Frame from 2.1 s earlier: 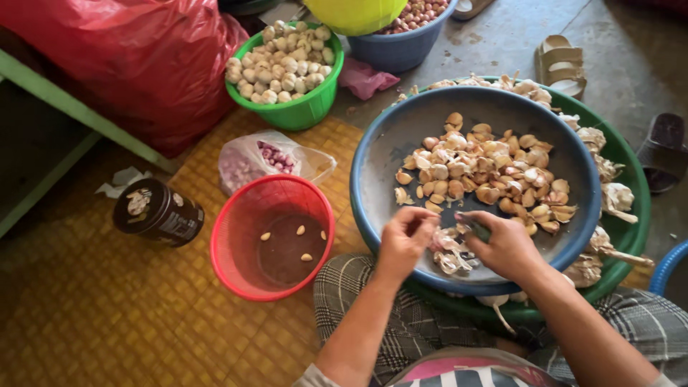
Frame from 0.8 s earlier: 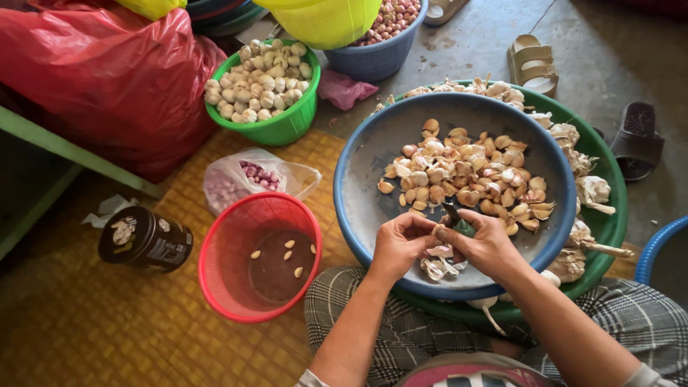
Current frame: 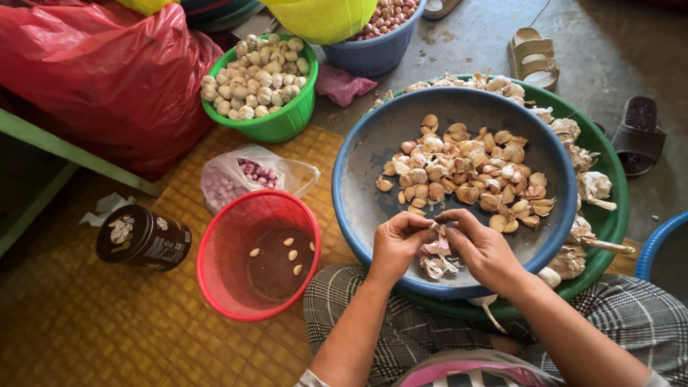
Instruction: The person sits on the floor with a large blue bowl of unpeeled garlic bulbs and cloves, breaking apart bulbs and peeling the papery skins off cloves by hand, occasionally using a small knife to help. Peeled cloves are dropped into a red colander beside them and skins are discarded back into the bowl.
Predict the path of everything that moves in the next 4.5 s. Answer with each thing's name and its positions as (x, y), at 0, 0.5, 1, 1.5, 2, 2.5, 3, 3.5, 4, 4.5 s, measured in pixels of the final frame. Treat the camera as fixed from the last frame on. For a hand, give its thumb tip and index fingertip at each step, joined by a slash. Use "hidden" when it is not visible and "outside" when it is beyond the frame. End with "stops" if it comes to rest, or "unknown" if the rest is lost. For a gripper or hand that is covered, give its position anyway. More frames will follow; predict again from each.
small green-handled knife: (447, 225) hidden hidden hidden hidden hidden hidden hidden (452, 219) (469, 228)
garlic clove: (434, 225) (434, 230) (434, 226) (436, 225) (426, 223) (424, 222) (423, 225) (424, 224) (432, 230) (445, 236)
left hand: (431, 230)/(430, 223) (432, 234)/(429, 230) (432, 231)/(432, 222) (429, 232)/(432, 219) (424, 227)/(420, 213) (423, 228)/(420, 216) (420, 230)/(421, 218) (419, 226)/(422, 214) (428, 231)/(426, 223) (438, 239)/(434, 230)
right hand: (449, 232)/(441, 221) (446, 235)/(443, 224) (451, 229)/(441, 226) (453, 220)/(441, 219) (451, 232)/(447, 216) (443, 237)/(435, 223) (443, 229)/(430, 220) (445, 235)/(434, 223) (448, 233)/(453, 201) (453, 235)/(455, 201)

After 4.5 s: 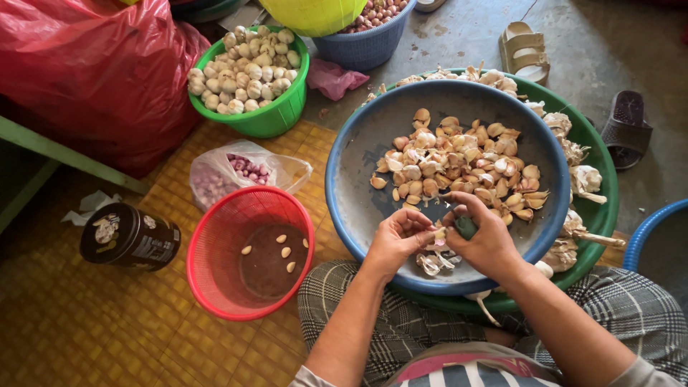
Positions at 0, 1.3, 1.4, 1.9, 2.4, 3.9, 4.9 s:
small green-handled knife: (462, 223) (466, 220) (459, 220) (453, 217) (462, 211) (440, 219) (465, 218)
garlic clove: (439, 231) (425, 222) (427, 224) (419, 216) hidden (240, 272) (240, 272)
left hand: (431, 234)/(428, 225) (429, 233)/(424, 214) (432, 234)/(427, 217) (421, 222)/(424, 209) (359, 199)/(353, 185) (426, 215)/(425, 211) (427, 217)/(424, 209)
right hand: (446, 230)/(449, 196) (448, 229)/(451, 206) (440, 229)/(447, 204) (444, 228)/(445, 200) (453, 221)/(453, 201) (448, 223)/(439, 213) (456, 216)/(455, 208)

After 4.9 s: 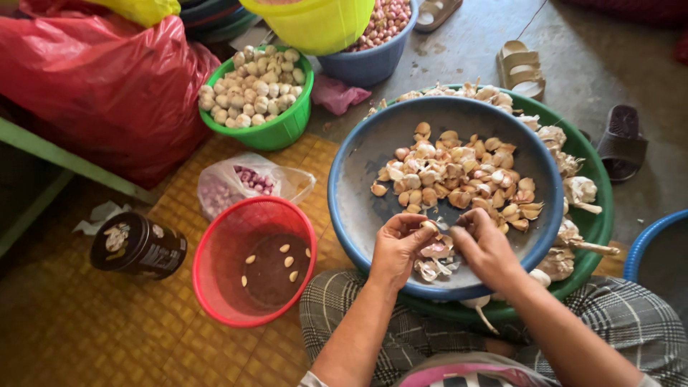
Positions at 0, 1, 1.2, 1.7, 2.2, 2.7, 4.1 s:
small green-handled knife: (464, 228) (452, 220) (449, 232) (450, 230) (452, 228) (476, 228) (489, 213)
garlic clove: (430, 226) (433, 226) (431, 228) (431, 227) (435, 230) (444, 234) (447, 239)
left hand: (427, 227)/(425, 219) (428, 230)/(426, 221) (429, 230)/(428, 221) (426, 229)/(423, 223) (428, 233)/(427, 225) (436, 237)/(437, 230) (440, 241)/(440, 230)
right hand: (456, 227)/(455, 218) (458, 231)/(449, 216) (453, 242)/(447, 222) (455, 239)/(446, 221) (454, 236)/(447, 222) (454, 236)/(466, 195) (469, 224)/(474, 201)

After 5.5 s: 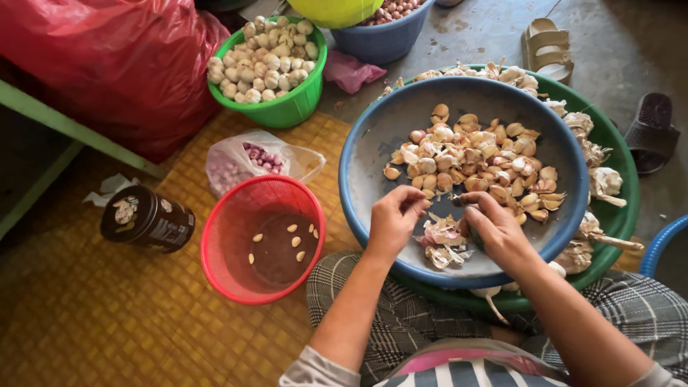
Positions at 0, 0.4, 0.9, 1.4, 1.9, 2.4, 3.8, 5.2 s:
small green-handled knife: (464, 210) (452, 223) (453, 220) (453, 218) (459, 224) (465, 233) (465, 242) (458, 224)
garlic clove: (426, 200) (442, 218) (442, 223) (446, 216) (448, 217) (450, 221) (441, 217) (445, 220)
left hand: (424, 204)/(421, 200) (441, 226)/(432, 223) (444, 231)/(436, 227) (445, 223)/(442, 218) (443, 222)/(439, 218) (444, 222)/(441, 216) (431, 219)/(430, 213) (435, 220)/(430, 215)
right hand: (468, 211)/(458, 202) (457, 225)/(445, 219) (455, 232)/(449, 223) (460, 220)/(450, 217) (462, 222)/(451, 215) (464, 216)/(452, 213) (461, 227)/(446, 216) (463, 225)/(448, 214)

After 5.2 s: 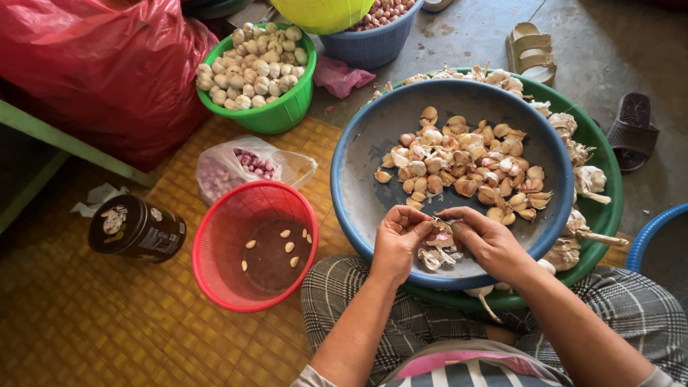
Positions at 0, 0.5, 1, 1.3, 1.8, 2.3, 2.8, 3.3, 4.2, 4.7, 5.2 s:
small green-handled knife: (449, 225) (462, 224) (467, 274) (470, 248) (460, 231) (460, 213) (476, 225) (455, 225) hidden hidden (459, 236)
large blue bowl of garlic: (453, 184) (453, 184) (456, 196) stops
garlic clove: (436, 221) (419, 219) (424, 221) (360, 242) (249, 279) stops
garlic clove: hidden (380, 192) (380, 192) (380, 192) (386, 198) (431, 217) (444, 221) (450, 227) (452, 226) (444, 235) (437, 230)
left hand: (427, 221)/(422, 217) (420, 222)/(416, 214) (425, 228)/(427, 222) (389, 223)/(390, 216) (391, 202)/(387, 190) (429, 224)/(426, 210) (434, 226)/(435, 222) (440, 229)/(435, 226) (444, 227)/(445, 222) (439, 239)/(437, 223) (436, 235)/(431, 224)
right hand: (454, 226)/(440, 216) (447, 241)/(449, 213) (462, 302)/(437, 263) (449, 266)/(442, 242) (452, 243)/(449, 226) (447, 223)/(444, 215) (465, 228)/(461, 206) (462, 238)/(454, 213) (460, 223)/(452, 223) (466, 226)/(458, 212) (460, 243)/(451, 223)

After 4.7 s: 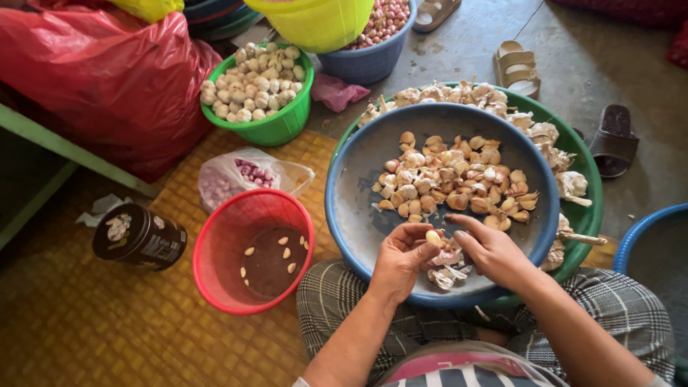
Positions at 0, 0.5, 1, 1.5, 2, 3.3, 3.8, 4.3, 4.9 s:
small green-handled knife: hidden (450, 240) (452, 238) (454, 235) (454, 242) (468, 241) (465, 249) (446, 228) (447, 233)
garlic clove: (433, 238) (427, 234) (430, 236) (430, 236) (431, 237) hidden (284, 251) stops
garlic clove: hidden (386, 205) (386, 205) (386, 205) (386, 205) (386, 205) (384, 196) (429, 224) (433, 229)
left hand: (431, 244)/(429, 228) (428, 240)/(423, 230) (432, 240)/(432, 226) (432, 242)/(423, 226) (430, 243)/(429, 229) (319, 235)/(305, 219) (387, 206)/(393, 193) (423, 226)/(423, 218) (429, 233)/(424, 228)
right hand: (457, 231)/(450, 218) (450, 247)/(442, 228) (453, 240)/(445, 225) (460, 243)/(448, 225) (459, 242)/(443, 232) (456, 248)/(462, 233) (456, 252)/(456, 229) (448, 239)/(442, 218) (449, 239)/(445, 226)

